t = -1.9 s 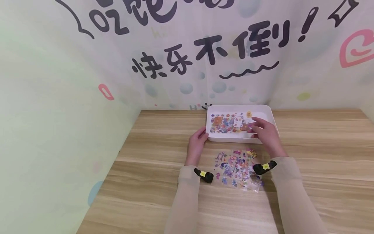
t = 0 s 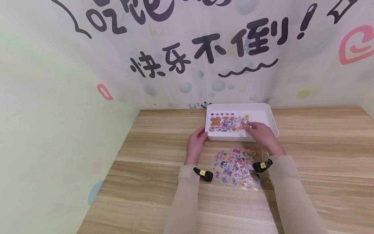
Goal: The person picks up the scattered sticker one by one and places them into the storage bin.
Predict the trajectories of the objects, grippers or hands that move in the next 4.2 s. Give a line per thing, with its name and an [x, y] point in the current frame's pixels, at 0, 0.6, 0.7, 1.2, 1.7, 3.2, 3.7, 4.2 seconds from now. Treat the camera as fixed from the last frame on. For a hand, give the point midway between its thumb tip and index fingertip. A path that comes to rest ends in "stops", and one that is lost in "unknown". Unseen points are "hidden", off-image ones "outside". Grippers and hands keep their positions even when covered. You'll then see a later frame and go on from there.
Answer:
right hand: [245, 125] [247, 128] [247, 128] [248, 125] [248, 130] [247, 154] [246, 158] [247, 159]

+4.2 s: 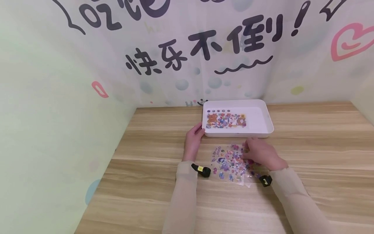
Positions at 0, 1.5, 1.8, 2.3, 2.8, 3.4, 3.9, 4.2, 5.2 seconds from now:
clear sheet of small pink and multicolored stickers: [240, 164] [238, 157] [238, 155] [239, 154] [240, 150] [241, 146] [241, 143] [241, 137] [238, 126]
right hand: [243, 155] [244, 144] [245, 143] [245, 141] [247, 139] [249, 136] [251, 133] [252, 132] [254, 123]

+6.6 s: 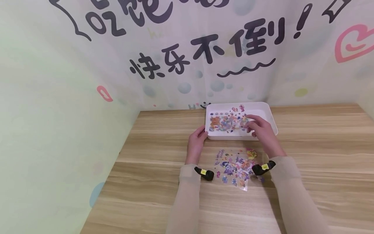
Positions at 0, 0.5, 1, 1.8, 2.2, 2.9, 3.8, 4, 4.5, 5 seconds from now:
clear sheet of small pink and multicolored stickers: [231, 120] [228, 118] [227, 117] [225, 119] [225, 121] stops
right hand: [246, 119] [243, 115] [240, 114] [236, 117] [234, 119] [234, 120] [231, 123] [230, 124] [229, 126] [232, 124]

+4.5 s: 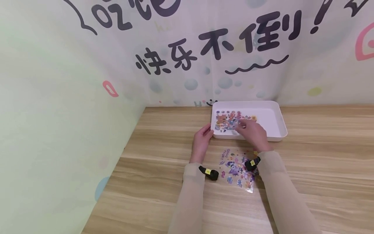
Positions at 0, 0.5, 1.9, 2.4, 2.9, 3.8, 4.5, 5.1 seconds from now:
right hand: [236, 125] [239, 124] [244, 118] [249, 120] [255, 125] [253, 143] [246, 151] [242, 159]

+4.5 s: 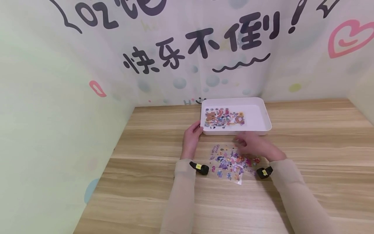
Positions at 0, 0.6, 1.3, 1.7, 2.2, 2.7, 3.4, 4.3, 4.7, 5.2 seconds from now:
right hand: [234, 146] [231, 153] [229, 153] [228, 150] [229, 149] [230, 149] [231, 149] [230, 145] [229, 143] [234, 140]

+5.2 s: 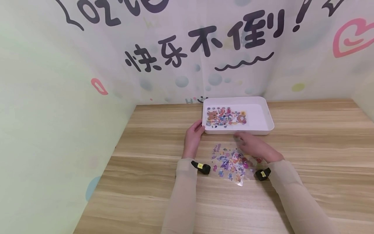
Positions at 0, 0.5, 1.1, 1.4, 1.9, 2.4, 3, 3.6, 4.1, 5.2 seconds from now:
clear sheet of yellow and purple pony stickers: [239, 159] [240, 160] [239, 158] [240, 157] [239, 157] [239, 156] [239, 153] [237, 148] [234, 143] [234, 132]
right hand: [236, 139] [239, 144] [240, 139] [241, 136] [240, 137] [241, 135] [243, 132] [245, 128] [245, 126] [248, 123]

